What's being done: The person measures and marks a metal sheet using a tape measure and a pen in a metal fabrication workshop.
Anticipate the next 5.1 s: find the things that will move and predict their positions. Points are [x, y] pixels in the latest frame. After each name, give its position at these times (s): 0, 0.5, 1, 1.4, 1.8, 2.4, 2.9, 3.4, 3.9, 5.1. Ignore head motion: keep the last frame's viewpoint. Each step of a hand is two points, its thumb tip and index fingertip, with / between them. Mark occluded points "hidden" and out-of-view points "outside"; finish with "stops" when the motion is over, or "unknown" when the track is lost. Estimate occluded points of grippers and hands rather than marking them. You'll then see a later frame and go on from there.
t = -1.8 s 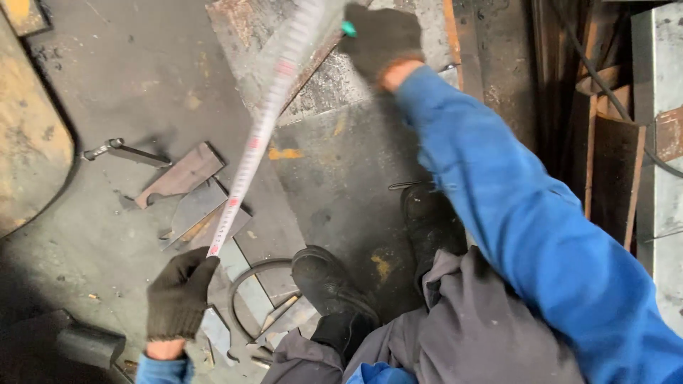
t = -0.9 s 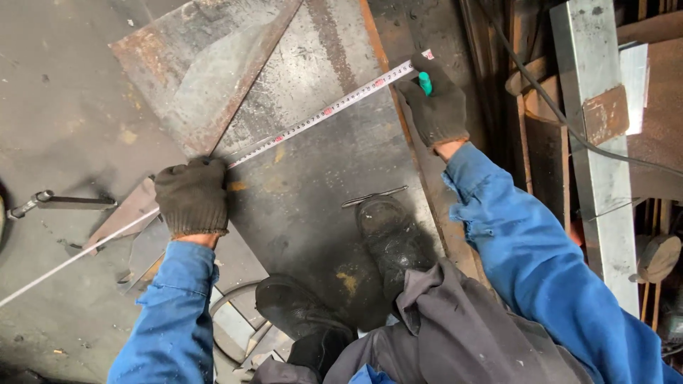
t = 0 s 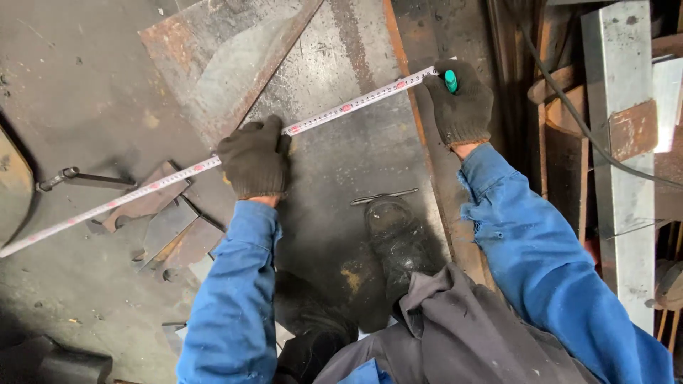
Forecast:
white tape measure strip: [211, 162] [215, 164] [219, 162] [219, 160] [221, 159] [224, 160] [255, 156] [252, 146] stops
green paint marker: [450, 81] [444, 84] [435, 80] [438, 78] [439, 79] [445, 76] [440, 78] [453, 71] stops
left hand: [287, 135]/[277, 125] [279, 136]/[278, 131] [279, 135]/[276, 127] [281, 131]/[275, 124] [281, 132]/[280, 125] [282, 135]/[280, 123] [315, 125]/[319, 118] [319, 115]/[318, 110] [316, 116]/[314, 109] [313, 118]/[314, 108]
right hand: [429, 78]/[440, 67] [421, 85]/[435, 56] [413, 86]/[422, 65] [414, 84]/[422, 64] [414, 84]/[424, 64] [419, 83]/[430, 58] [417, 82]/[424, 61] [428, 76]/[437, 65] [425, 77]/[435, 69] [426, 74]/[439, 49]

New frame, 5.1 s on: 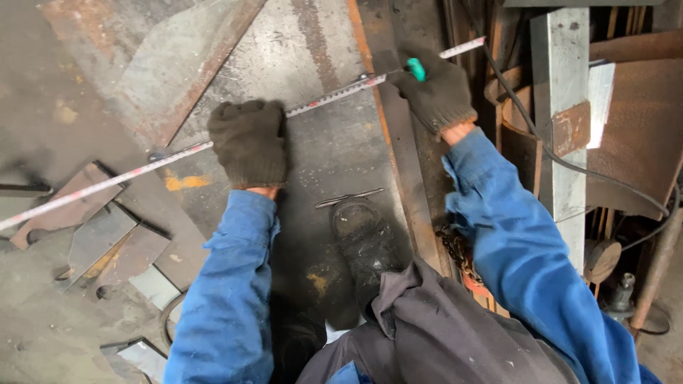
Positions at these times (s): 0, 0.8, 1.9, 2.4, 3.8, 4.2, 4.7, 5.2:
green paint marker: [415, 69] [287, 18] stops
thin metal scriber pen: [349, 198] [349, 198] [389, 176] [375, 133] [367, 123] [359, 132] [365, 128] [365, 131]
right hand: [392, 74]/[404, 48] [376, 194]/[365, 180] [367, 185]/[374, 180] [351, 140]/[352, 139] [342, 117]/[344, 106] [336, 123]/[336, 109] [343, 122]/[341, 108] [343, 126]/[342, 112]

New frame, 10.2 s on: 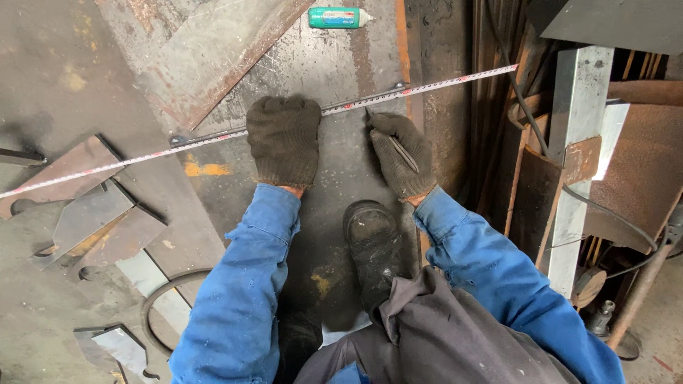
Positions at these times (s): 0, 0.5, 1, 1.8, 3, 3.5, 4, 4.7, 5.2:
white tape measure strip: [239, 133] [239, 133] [239, 133] [238, 132] [92, 6] [135, 252] outside outside [297, 302]
thin metal scriber pen: [394, 142] [393, 141] [392, 141] [404, 140] [369, 227] hidden hidden hidden hidden
left hand: [308, 119]/[310, 110] [308, 119]/[310, 109] [309, 119]/[310, 110] [308, 121]/[310, 110] [12, 148]/[10, 145] outside outside outside outside
right hand: [375, 136]/[376, 120] [374, 135]/[375, 120] [374, 136]/[375, 121] [387, 136]/[382, 124] [347, 226]/[345, 239] [396, 260]/[391, 239] outside outside outside

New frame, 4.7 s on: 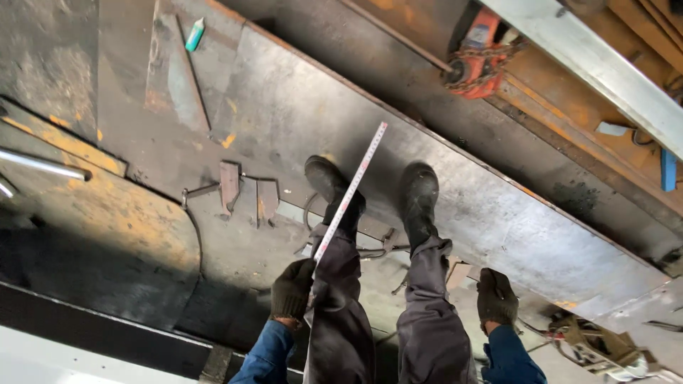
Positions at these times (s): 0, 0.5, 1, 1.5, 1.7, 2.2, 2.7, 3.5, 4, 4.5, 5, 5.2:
white tape measure strip: [348, 196] [247, 164] [225, 105] [229, 124] [230, 119] [226, 118] [227, 111] [227, 111] [228, 102] stops
thin metal scriber pen: hidden hidden [265, 84] [280, 7] [279, 19] [256, 12] [262, 7] stops
left hand: [310, 265]/[312, 265] [236, 247]/[238, 243] [228, 160]/[227, 158] [227, 130]/[225, 126] [229, 126]/[227, 123] [229, 124]/[227, 121] [228, 116]/[226, 118] [228, 114]/[224, 116] [228, 109]/[226, 108] stops
right hand: [484, 275]/[484, 271] [408, 184]/[415, 173] [272, 106]/[269, 98] [268, 18]/outside [266, 27]/[264, 3] [252, 31]/[245, 6] [254, 25]/outside [258, 21]/outside stops

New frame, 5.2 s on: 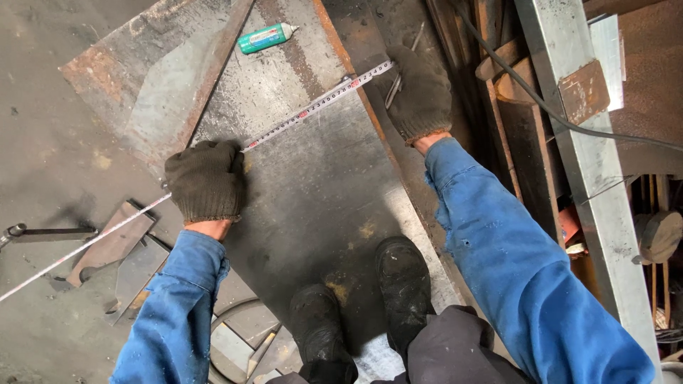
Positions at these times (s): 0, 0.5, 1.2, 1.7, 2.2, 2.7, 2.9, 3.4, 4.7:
thin metal scriber pen: [402, 68] [404, 69] [404, 70] [405, 69] [406, 68] [406, 69] [406, 69] [437, 101] [376, 118]
right hand: [376, 76]/[393, 50] [372, 78]/[392, 50] [369, 80]/[390, 52] [369, 80]/[392, 52] [367, 79]/[393, 52] [371, 78]/[394, 52] [371, 79]/[394, 52] [417, 83]/[414, 63] [358, 115]/[355, 105]

